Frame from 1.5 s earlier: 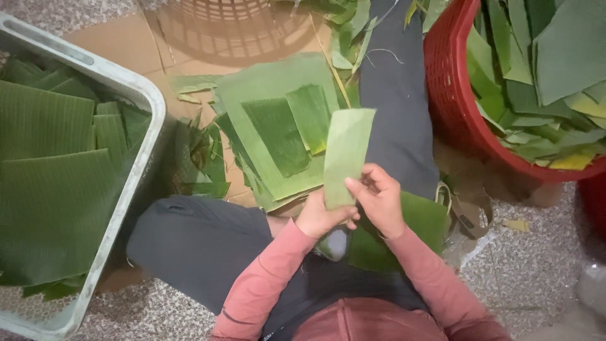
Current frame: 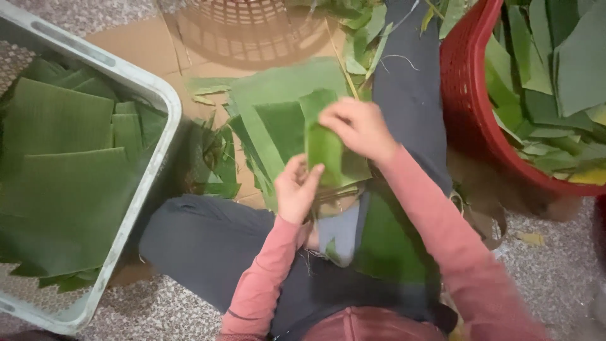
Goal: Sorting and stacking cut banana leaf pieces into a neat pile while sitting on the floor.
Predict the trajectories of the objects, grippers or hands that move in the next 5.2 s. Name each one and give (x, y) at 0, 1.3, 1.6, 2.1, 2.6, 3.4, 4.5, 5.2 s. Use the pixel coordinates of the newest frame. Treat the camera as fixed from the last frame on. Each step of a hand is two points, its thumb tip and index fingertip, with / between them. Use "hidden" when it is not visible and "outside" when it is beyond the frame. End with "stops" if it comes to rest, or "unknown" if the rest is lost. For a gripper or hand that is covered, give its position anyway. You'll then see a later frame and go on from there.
small narrow banana leaf piece: (324, 153) (292, 125) (292, 125) (292, 125) (292, 125) hidden hidden hidden
dark green squarish banana leaf piece: hidden hidden hidden hidden (509, 116) (296, 127) (299, 122) (299, 122)
left hand: (324, 169)/(317, 157) (312, 161)/(312, 134) (312, 160)/(312, 134) (312, 162)/(311, 134) (310, 162)/(309, 133) (316, 189)/(308, 178) (332, 149)/(331, 122) (333, 150)/(329, 121)
right hand: (323, 122)/(324, 124) (545, 92)/(548, 78) (555, 88)/(560, 86) (548, 69)/(559, 70) (544, 118)/(546, 116) (338, 96)/(337, 95) (338, 104)/(341, 92) (515, 72)/(536, 67)

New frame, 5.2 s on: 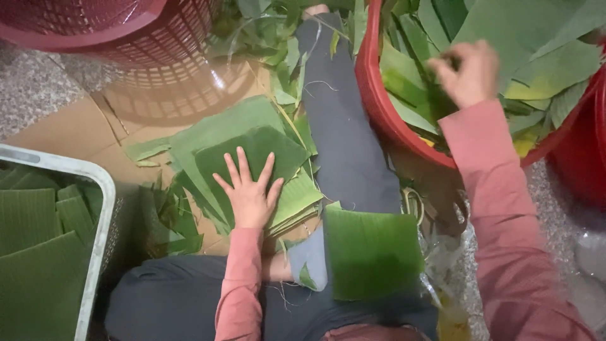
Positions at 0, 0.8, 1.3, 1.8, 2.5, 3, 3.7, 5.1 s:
large rectangular banana leaf piece: (516, 28) (533, 14) (314, 187) (244, 154) (242, 160) (242, 160) (242, 160) hidden
glossy bright green banana leaf piece: (373, 253) (373, 253) (373, 253) (373, 253) (373, 253) (373, 253) (334, 231) (241, 165)
left hand: (283, 181)/(272, 155) (280, 194)/(264, 170) (252, 201)/(249, 167) (228, 170)/(199, 151) (280, 172)/(270, 148) (285, 181)/(265, 148) (255, 209)/(288, 180) (193, 189)/(182, 184)
right hand: (429, 68)/(446, 60) (500, 40)/(496, 38) (375, 131)/(365, 129) (295, 115)/(292, 118) (295, 132)/(288, 108) (299, 99)/(298, 76) (331, 216)/(323, 194) (301, 154)/(305, 144)

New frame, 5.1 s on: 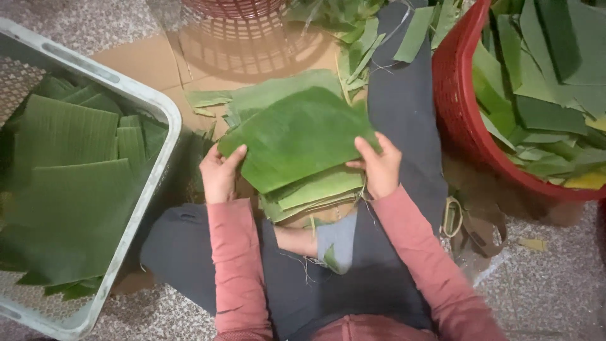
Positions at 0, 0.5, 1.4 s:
left hand: (245, 149)/(234, 143) (239, 144)/(230, 138) (203, 175)/(190, 168)
right hand: (358, 140)/(364, 130) (308, 149)/(298, 133) (271, 158)/(260, 134)

